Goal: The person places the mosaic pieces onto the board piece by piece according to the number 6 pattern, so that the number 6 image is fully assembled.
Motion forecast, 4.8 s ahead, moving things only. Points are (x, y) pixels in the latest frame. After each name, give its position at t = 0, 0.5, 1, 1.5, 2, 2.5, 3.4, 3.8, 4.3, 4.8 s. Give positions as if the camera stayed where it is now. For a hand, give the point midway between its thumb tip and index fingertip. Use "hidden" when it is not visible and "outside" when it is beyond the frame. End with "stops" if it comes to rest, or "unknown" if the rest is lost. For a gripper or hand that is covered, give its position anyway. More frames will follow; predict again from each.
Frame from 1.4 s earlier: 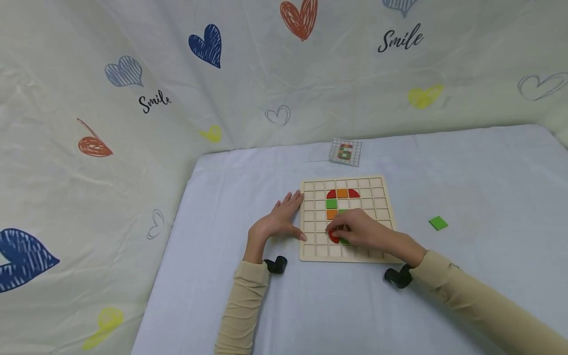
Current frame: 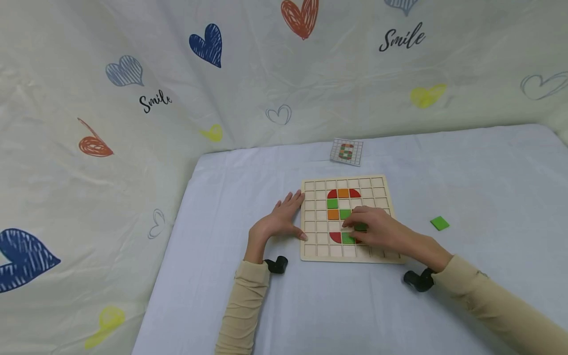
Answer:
green square tile: (439, 224) (439, 224) (439, 224) (442, 224) (440, 226) (430, 226) (394, 220) (378, 219) (356, 223) (340, 224)
right hand: (355, 233) (390, 227) (431, 226) (450, 228) (448, 229) (438, 225) (405, 221) (388, 221) (365, 224) (348, 226)

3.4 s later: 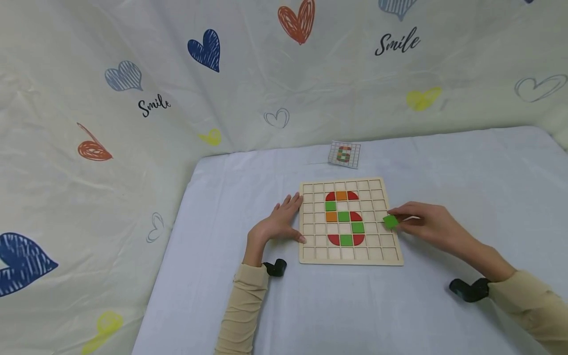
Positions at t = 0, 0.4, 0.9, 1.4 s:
green square tile: (390, 222) (375, 221) (353, 225) (337, 226)
right hand: (402, 223) (385, 223) (363, 226) (345, 228)

